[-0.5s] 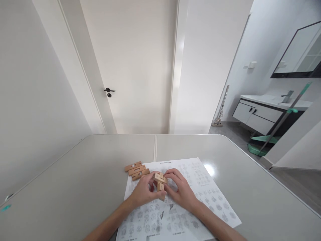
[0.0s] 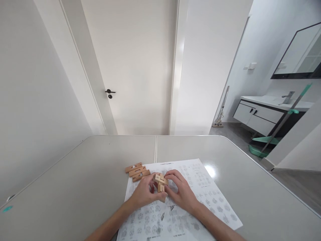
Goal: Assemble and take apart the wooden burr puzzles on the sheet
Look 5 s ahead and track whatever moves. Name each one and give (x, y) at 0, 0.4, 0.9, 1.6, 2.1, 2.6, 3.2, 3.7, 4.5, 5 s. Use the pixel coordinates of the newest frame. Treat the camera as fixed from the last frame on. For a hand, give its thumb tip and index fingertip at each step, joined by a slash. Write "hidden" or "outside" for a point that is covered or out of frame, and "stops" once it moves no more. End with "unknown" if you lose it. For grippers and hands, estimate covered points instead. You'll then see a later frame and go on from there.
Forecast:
light wooden notched puzzle piece: (161, 180) (162, 178) (170, 172) (172, 177) (171, 179) (168, 182) (164, 185) (161, 184) (161, 184) (149, 187)
light wooden notched puzzle piece: (157, 184) (157, 183) (156, 178) (157, 188) (159, 190) (157, 185) (155, 186) (152, 185) (151, 186) (140, 185)
light wooden notched puzzle piece: (162, 192) (162, 192) (165, 192) (165, 192) (165, 190) (162, 184) (160, 185) (156, 184) (156, 185) (145, 186)
left hand: (164, 194)/(164, 184) (164, 191)/(160, 185) (162, 187)/(159, 174) (163, 204)/(161, 185) (168, 206)/(168, 185) (166, 196)/(163, 178) (166, 196)/(164, 179) (163, 195)/(161, 179) (134, 172)/(135, 166) (129, 170)/(132, 168)
right hand: (167, 185)/(165, 182) (168, 183)/(167, 182) (173, 176)/(176, 179) (175, 180)/(178, 182) (174, 183)/(176, 184) (169, 184)/(171, 184) (168, 185)/(166, 189) (167, 184)/(165, 186) (164, 198)/(158, 176) (145, 201)/(148, 181)

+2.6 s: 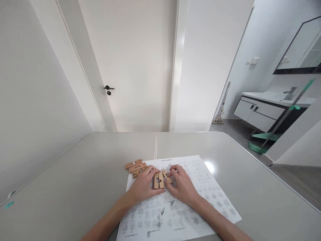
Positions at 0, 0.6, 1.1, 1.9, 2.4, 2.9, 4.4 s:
light wooden notched puzzle piece: (167, 178) (163, 181) (160, 180) (160, 180) (148, 183) (145, 188) (145, 188)
light wooden notched puzzle piece: (156, 181) (154, 182) (151, 181) (150, 182) (139, 182) (136, 185) (136, 185)
light wooden notched puzzle piece: (161, 180) (159, 182) (155, 180) (155, 181) (144, 182) (141, 185) (141, 185)
left hand: (165, 192)/(163, 174) (165, 192)/(163, 175) (162, 190)/(161, 175) (133, 169)/(134, 163) (128, 167)/(131, 164) (131, 168)/(132, 165) (140, 171)/(135, 169)
right hand: (168, 180)/(170, 180) (167, 181)/(165, 185) (166, 180)/(164, 182) (163, 194)/(157, 172) (145, 197)/(147, 177) (167, 182)/(165, 176) (173, 176)/(172, 178)

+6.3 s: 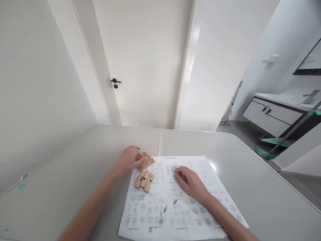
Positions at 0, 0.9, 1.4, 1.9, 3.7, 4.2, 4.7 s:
reddish-brown wooden slotted puzzle piece: (141, 156) (141, 155) (141, 155) (142, 155) hidden hidden (150, 150)
reddish-brown wooden slotted puzzle piece: (145, 159) (145, 158) (145, 159) (145, 158) hidden hidden (152, 154)
reddish-brown wooden slotted puzzle piece: (146, 164) (147, 164) (147, 164) (147, 164) hidden hidden (153, 159)

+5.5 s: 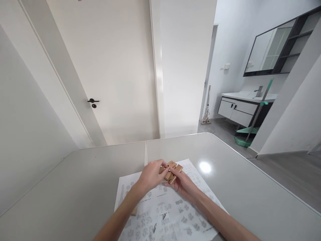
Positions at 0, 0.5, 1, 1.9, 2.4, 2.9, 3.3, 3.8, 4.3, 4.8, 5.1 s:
reddish-brown wooden slotted puzzle piece: (167, 167) (156, 167) (164, 172) (155, 175) (132, 180) (133, 182) (129, 183) stops
reddish-brown wooden slotted puzzle piece: (176, 175) (176, 169) (176, 172) (175, 177) (176, 179) (179, 185) (176, 183) (170, 189) (163, 179) (161, 181) (162, 182)
left hand: (168, 168)/(167, 170) (157, 171)/(159, 169) (159, 176)/(164, 176) (151, 177)/(154, 180) (130, 176)/(130, 185) (134, 175)/(136, 177) (176, 189)/(170, 202) (170, 189)/(171, 200) (156, 180)/(161, 186) (157, 182)/(160, 186) (158, 183)/(161, 188)
right hand: (171, 167)/(166, 166) (170, 167)/(170, 176) (171, 167)/(171, 175) (170, 170)/(172, 178) (171, 170)/(173, 178) (173, 168)/(173, 172) (173, 168)/(173, 173) (177, 165)/(175, 170) (177, 164)/(171, 168) (169, 175)/(163, 173) (166, 182)/(166, 166)

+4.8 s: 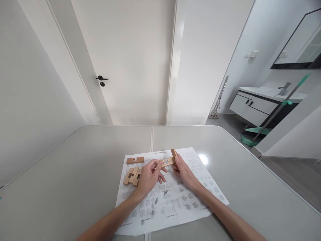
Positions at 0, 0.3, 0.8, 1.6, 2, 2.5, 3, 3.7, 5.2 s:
reddish-brown wooden slotted puzzle piece: (135, 160) (135, 160) (135, 160) (135, 160) (135, 160) (135, 160) (135, 160) (135, 160) (148, 152)
reddish-brown wooden slotted puzzle piece: (175, 158) (175, 158) (172, 159) (171, 158) (171, 159) (170, 159) (170, 160) (168, 161) (164, 162)
left hand: (163, 162)/(164, 166) (164, 164)/(166, 168) (164, 165)/(166, 171) (163, 164)/(164, 170) (165, 165)/(168, 168) (166, 165)/(168, 168) (166, 166)/(169, 166) (162, 161)/(165, 166) (143, 149)/(146, 153)
right hand: (175, 158)/(169, 155) (171, 163)/(172, 150) (169, 166)/(170, 151) (168, 165)/(169, 152) (169, 163)/(169, 150) (170, 163)/(168, 151) (170, 164)/(167, 152) (174, 157)/(170, 159) (170, 163)/(169, 167)

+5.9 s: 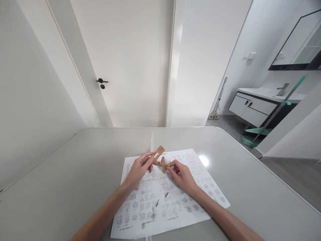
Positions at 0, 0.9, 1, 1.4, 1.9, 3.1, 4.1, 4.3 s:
reddish-brown wooden slotted puzzle piece: (157, 155) (159, 176) (159, 177) (161, 180) (161, 179) (162, 172) (175, 154) (181, 150)
reddish-brown wooden slotted puzzle piece: (164, 165) (158, 172) (158, 173) (159, 175) (159, 174) (161, 167) (175, 150) (181, 148)
reddish-brown wooden slotted puzzle piece: (160, 165) (154, 181) (153, 182) (154, 182) (155, 181) (159, 171) (174, 153) (181, 150)
left hand: (155, 158)/(156, 155) (155, 160)/(160, 166) (155, 161)/(160, 167) (158, 164)/(162, 169) (158, 164)/(161, 171) (165, 182)/(163, 162) (151, 158)/(151, 152) (148, 156)/(148, 151)
right hand: (168, 167)/(170, 170) (164, 176)/(162, 178) (164, 176)/(162, 178) (164, 176)/(162, 177) (165, 175)/(163, 175) (168, 169)/(169, 171) (183, 151)/(184, 156) (188, 149)/(189, 153)

